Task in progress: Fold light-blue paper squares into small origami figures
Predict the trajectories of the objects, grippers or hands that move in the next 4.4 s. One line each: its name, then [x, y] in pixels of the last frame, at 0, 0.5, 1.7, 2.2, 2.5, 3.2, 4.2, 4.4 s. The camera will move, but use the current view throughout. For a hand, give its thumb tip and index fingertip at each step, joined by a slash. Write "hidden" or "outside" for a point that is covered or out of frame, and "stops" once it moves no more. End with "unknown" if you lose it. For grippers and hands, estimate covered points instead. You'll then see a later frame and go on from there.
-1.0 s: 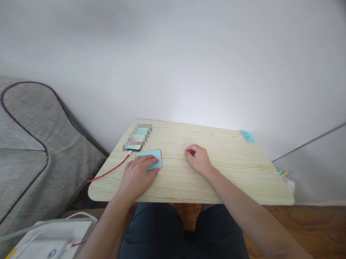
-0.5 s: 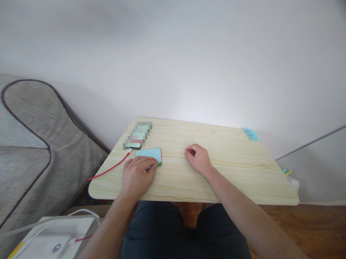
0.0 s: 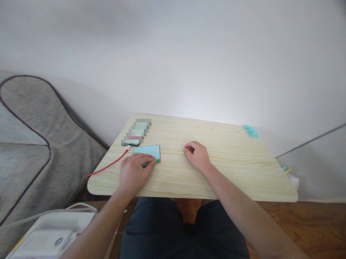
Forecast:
light-blue paper sheet: [147, 153] [148, 151] [199, 125] [199, 129] [201, 131] [200, 135] [197, 134] [197, 135]
left hand: [155, 161]/[155, 161] [154, 159]/[154, 158] [193, 138]/[190, 128] [194, 142]/[191, 139] [194, 142]/[188, 127] [194, 141]/[193, 140] stops
right hand: [187, 150]/[184, 149] [187, 150]/[184, 149] [202, 137]/[202, 134] [202, 141]/[202, 138] [203, 140]/[205, 138] [201, 142]/[202, 142] stops

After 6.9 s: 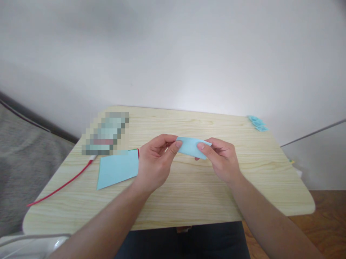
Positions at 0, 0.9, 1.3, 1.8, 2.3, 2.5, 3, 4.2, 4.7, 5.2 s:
light-blue paper sheet: [193, 147] [196, 158] [196, 152] [196, 151] [193, 142] [192, 138] [186, 145] [190, 146] [188, 145] [190, 150]
left hand: [183, 144]/[180, 141] [188, 152]/[187, 154] [190, 151]/[189, 153] [188, 149]/[183, 158] [183, 144]/[181, 149] [184, 144]/[182, 148] [184, 144]/[182, 146] [187, 149]/[183, 154] [185, 146]/[184, 144] [184, 147]/[186, 143]
right hand: [200, 146]/[197, 154] [187, 164]/[191, 169] [189, 157]/[191, 163] [189, 161]/[191, 165] [193, 155]/[193, 156] [198, 146]/[196, 149] [194, 150]/[192, 151] [200, 141]/[199, 148] [195, 147]/[195, 148] [197, 147]/[196, 143]

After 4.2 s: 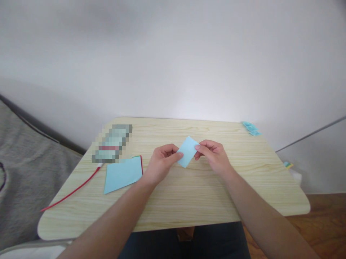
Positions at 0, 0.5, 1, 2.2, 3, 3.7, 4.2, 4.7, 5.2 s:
light-blue paper sheet: [187, 151] [186, 151] [187, 155] [186, 154] [185, 156] [186, 157] [186, 160] [188, 155] [189, 152]
left hand: [185, 154]/[182, 158] [183, 152]/[182, 150] [182, 152]/[183, 149] [185, 153]/[185, 146] [184, 152]/[184, 151] [184, 154]/[185, 155] [185, 153]/[184, 156] [185, 152]/[184, 159] [184, 151]/[183, 160]
right hand: [196, 147]/[196, 153] [192, 151]/[192, 153] [193, 152]/[193, 148] [190, 152]/[189, 150] [191, 153]/[191, 153] [191, 153]/[192, 154] [191, 154]/[191, 156] [193, 150]/[194, 153] [194, 149]/[195, 151]

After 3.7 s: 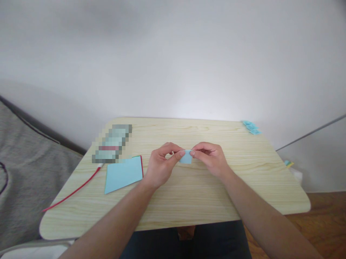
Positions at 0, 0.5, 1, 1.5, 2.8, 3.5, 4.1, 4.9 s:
light-blue paper sheet: [186, 157] [186, 160] [188, 154] [189, 152] [186, 148] [186, 154] [190, 181] [185, 191]
left hand: [184, 153]/[185, 155] [185, 153]/[184, 156] [185, 152]/[184, 159] [184, 151]/[183, 159] [181, 148]/[181, 147] [182, 153]/[183, 151] [184, 176]/[186, 177] [178, 209]/[188, 205]
right hand: [191, 152]/[192, 154] [191, 154]/[191, 155] [193, 150]/[194, 152] [194, 148]/[195, 150] [191, 153]/[196, 146] [191, 160]/[186, 160] [200, 189]/[193, 188] [196, 203]/[193, 201]

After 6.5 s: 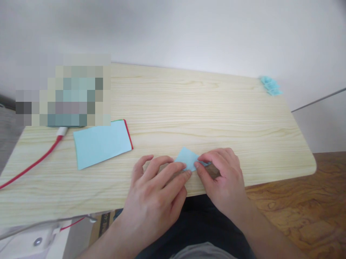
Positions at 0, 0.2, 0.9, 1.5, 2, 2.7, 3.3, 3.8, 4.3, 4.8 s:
light-blue paper sheet: [188, 159] [188, 160] [189, 160] [191, 161] [192, 161] [189, 167] [189, 167] [192, 167] [190, 168] [189, 167]
left hand: [182, 184]/[193, 177] [183, 184]/[195, 176] [183, 183]/[193, 178] [184, 182]/[194, 178] [184, 182]/[194, 179] [190, 192]/[198, 183] [190, 189]/[195, 182] [193, 181]/[194, 176] [192, 185]/[195, 184] [190, 188]/[196, 181]
right hand: [199, 164]/[199, 164] [200, 165]/[199, 164] [205, 165]/[202, 163] [210, 163]/[209, 158] [212, 165]/[209, 164] [209, 167]/[205, 163] [210, 164]/[207, 164] [215, 177]/[209, 174] [208, 175]/[204, 171] [202, 169]/[205, 169]

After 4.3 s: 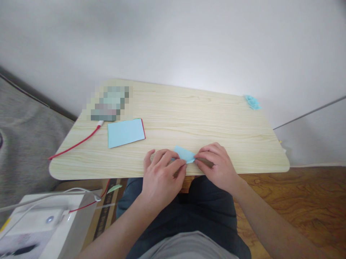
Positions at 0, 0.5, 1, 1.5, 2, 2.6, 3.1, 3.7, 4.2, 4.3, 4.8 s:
left hand: [185, 166]/[187, 165] [183, 167]/[188, 163] [183, 169]/[188, 165] [175, 176]/[185, 168] [181, 168]/[183, 167] [181, 161]/[180, 163] [181, 161]/[179, 162] [175, 161]/[179, 161] [171, 162]/[179, 161] stops
right hand: [197, 161]/[195, 158] [193, 157]/[196, 158] [200, 155]/[197, 155] [189, 158]/[188, 156] [190, 164]/[188, 163] [190, 165]/[188, 164] [188, 164]/[189, 165] [188, 165]/[184, 160] [188, 166]/[183, 161] [189, 166]/[183, 160] [187, 163]/[185, 161]

